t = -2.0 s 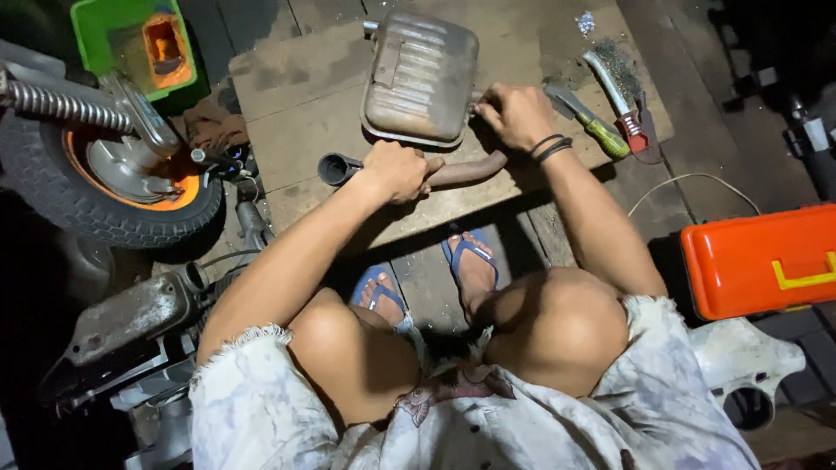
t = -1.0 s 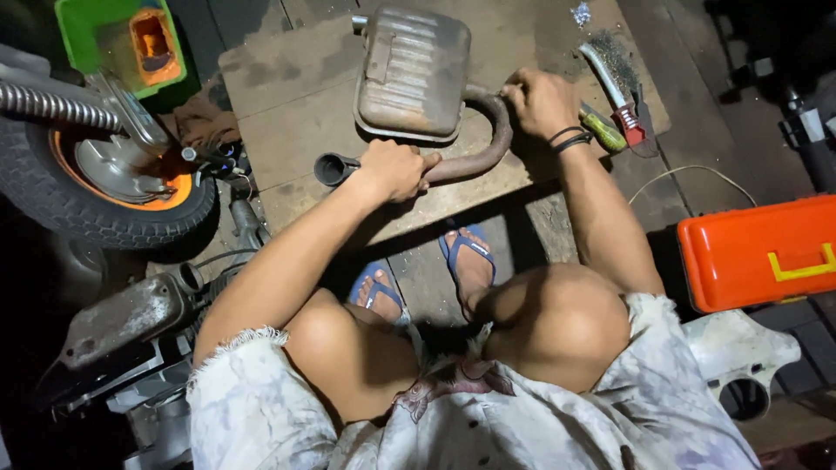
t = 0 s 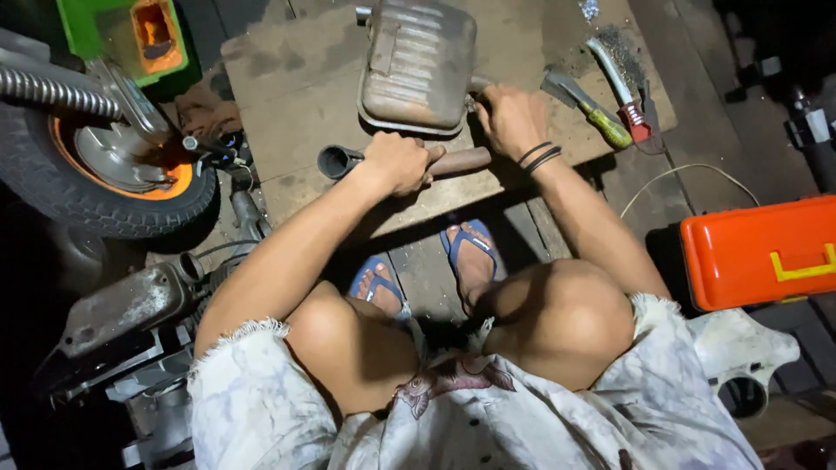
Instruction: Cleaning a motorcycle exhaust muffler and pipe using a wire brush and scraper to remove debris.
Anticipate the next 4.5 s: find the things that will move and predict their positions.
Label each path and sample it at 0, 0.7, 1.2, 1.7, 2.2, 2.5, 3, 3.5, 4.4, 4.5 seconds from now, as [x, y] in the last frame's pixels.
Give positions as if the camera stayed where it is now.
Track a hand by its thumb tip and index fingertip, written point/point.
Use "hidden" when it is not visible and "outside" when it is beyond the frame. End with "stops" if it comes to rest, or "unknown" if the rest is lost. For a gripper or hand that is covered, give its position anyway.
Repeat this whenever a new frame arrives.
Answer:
small folded abrasive scrap: [472, 103] [470, 109] [464, 105] [471, 112] [478, 128] [430, 121] [431, 125] [463, 129] [477, 102] [476, 106]
left hand: [429, 176]/[432, 152] [428, 176]/[433, 152] [424, 176]/[413, 160] [425, 176]/[430, 150] [365, 178]/[362, 141] [398, 187]/[387, 157] [405, 183]/[393, 158] [377, 179]/[368, 157] [346, 177]/[341, 152] [350, 176]/[343, 156]
right hand: [482, 104]/[490, 99] [486, 108]/[493, 99] [468, 116]/[479, 113] [483, 113]/[496, 109] [482, 126]/[493, 115] [442, 119]/[452, 108] [442, 121]/[451, 111] [474, 125]/[480, 108] [493, 98]/[505, 87] [491, 102]/[503, 97]

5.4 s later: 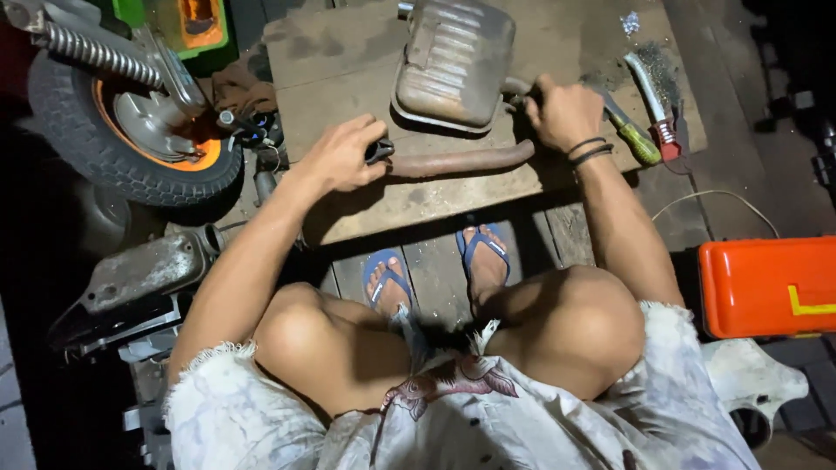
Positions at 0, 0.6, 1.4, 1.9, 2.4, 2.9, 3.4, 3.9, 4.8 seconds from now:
rusty exhaust muffler with curved pipe: [453, 68] [441, 69] [430, 71] [422, 81] [414, 81] [417, 76] [414, 76] [418, 83] [418, 85]
small folded abrasive scrap: [517, 101] [540, 72] [617, 92] [509, 127] [485, 124] [495, 108] [485, 122] [488, 128] [495, 121]
left hand: [380, 165]/[374, 142] [456, 207]/[473, 140] [401, 89]/[390, 78] [420, 108]/[417, 101] [413, 107]/[414, 104] [413, 107]/[416, 103] [408, 103]/[412, 101] [416, 111]/[422, 106] [417, 114]/[422, 110]
right hand: [535, 99]/[550, 94] [544, 80]/[552, 75] [626, 96]/[622, 91] [511, 134]/[512, 128] [497, 135]/[494, 124] [506, 111]/[518, 115] [499, 128]/[503, 126] [496, 138]/[503, 140] [504, 127]/[513, 128]

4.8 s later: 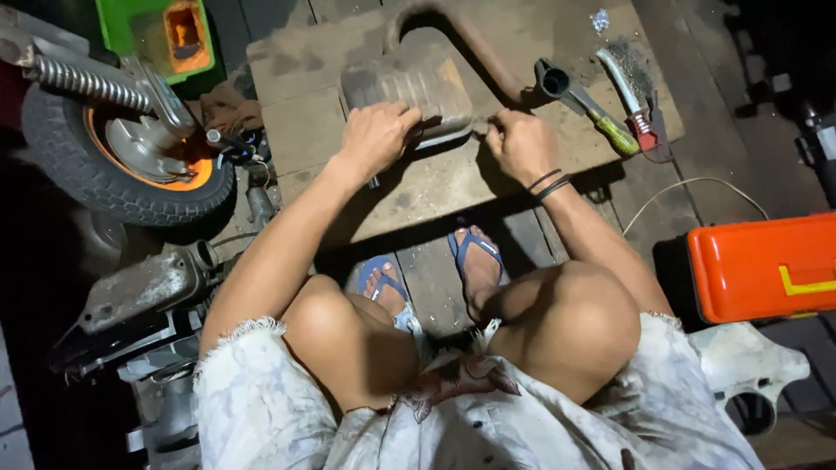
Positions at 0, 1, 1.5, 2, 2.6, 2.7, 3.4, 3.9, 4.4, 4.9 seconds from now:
small folded abrasive scrap: [483, 127] [478, 127] [476, 133] [481, 125] [480, 128] [476, 127] [483, 125] [469, 139] [469, 135] [489, 119]
right hand: [492, 132]/[502, 132] [487, 137]/[497, 138] [484, 143]/[495, 144] [493, 130]/[503, 130] [493, 130]/[501, 131] [488, 137]/[496, 136] [495, 131]/[501, 123] [481, 139]/[492, 138] [476, 141]/[479, 132] [498, 129]/[504, 121]

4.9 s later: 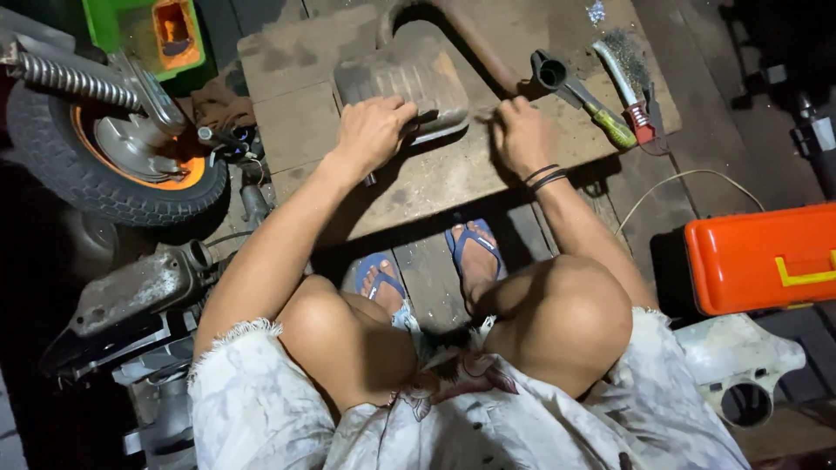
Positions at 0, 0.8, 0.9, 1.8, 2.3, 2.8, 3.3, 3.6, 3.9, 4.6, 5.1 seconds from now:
small folded abrasive scrap: [486, 116] [473, 119] [469, 127] [477, 119] [474, 118] [476, 116] [480, 114] [470, 117] [478, 116] [470, 129] [474, 125]
right hand: [496, 126]/[501, 117] [481, 124]/[484, 122] [480, 131]/[485, 128] [483, 121]/[485, 120] [475, 124]/[477, 122] [479, 125]/[481, 122] [484, 120]/[486, 120] [478, 125]/[481, 125] [481, 121]/[485, 123] [472, 131]/[476, 130] [478, 124]/[479, 127]

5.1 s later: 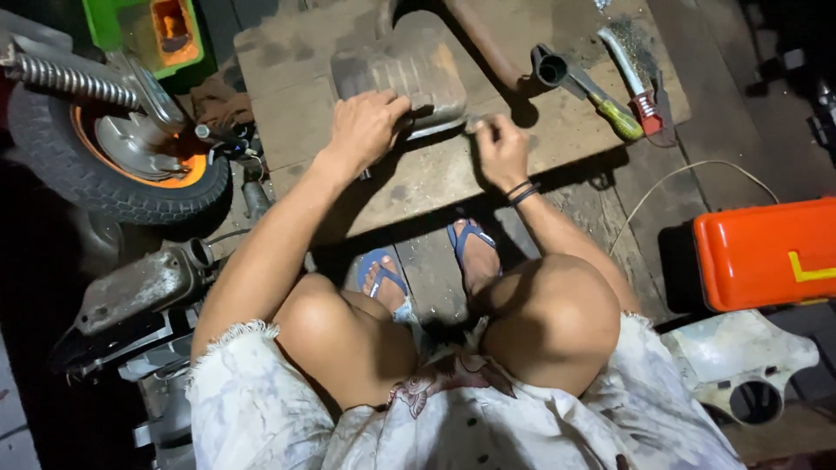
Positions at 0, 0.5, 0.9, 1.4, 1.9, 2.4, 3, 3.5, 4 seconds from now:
right hand: [478, 123]/[479, 126] [480, 117]/[487, 132] [476, 119]/[485, 135] [477, 115]/[487, 134] [487, 116]/[483, 126] [472, 126]/[480, 141] [473, 127]/[485, 142] [476, 123]/[485, 139] [484, 118]/[488, 132]

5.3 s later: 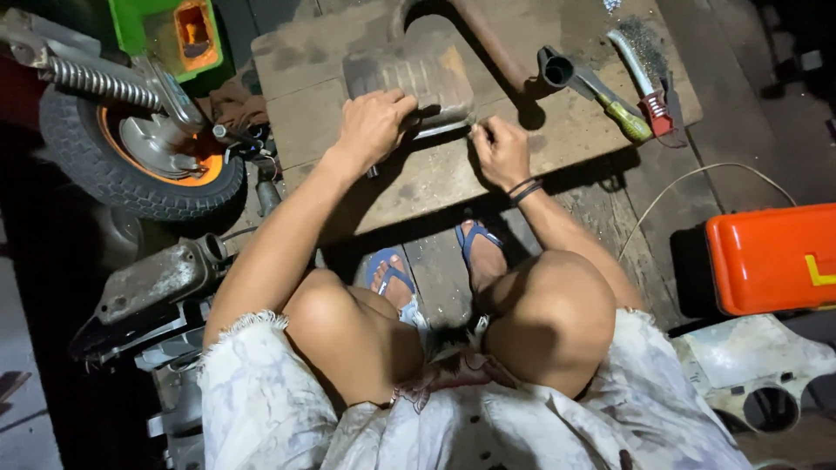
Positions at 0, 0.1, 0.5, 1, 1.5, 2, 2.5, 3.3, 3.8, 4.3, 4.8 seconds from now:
small folded abrasive scrap: [474, 125] [487, 117] [485, 109] [483, 107] [489, 102] [489, 104] [486, 108] [497, 110] [491, 106] [485, 102] [488, 127]
right hand: [475, 127]/[479, 133] [492, 113]/[494, 121] [489, 108]/[494, 118] [487, 108]/[490, 114] [493, 104]/[503, 117] [498, 103]/[507, 116] [494, 105]/[503, 120] [502, 111]/[510, 121] [499, 99]/[498, 110] [490, 97]/[498, 108] [497, 129]/[506, 128]

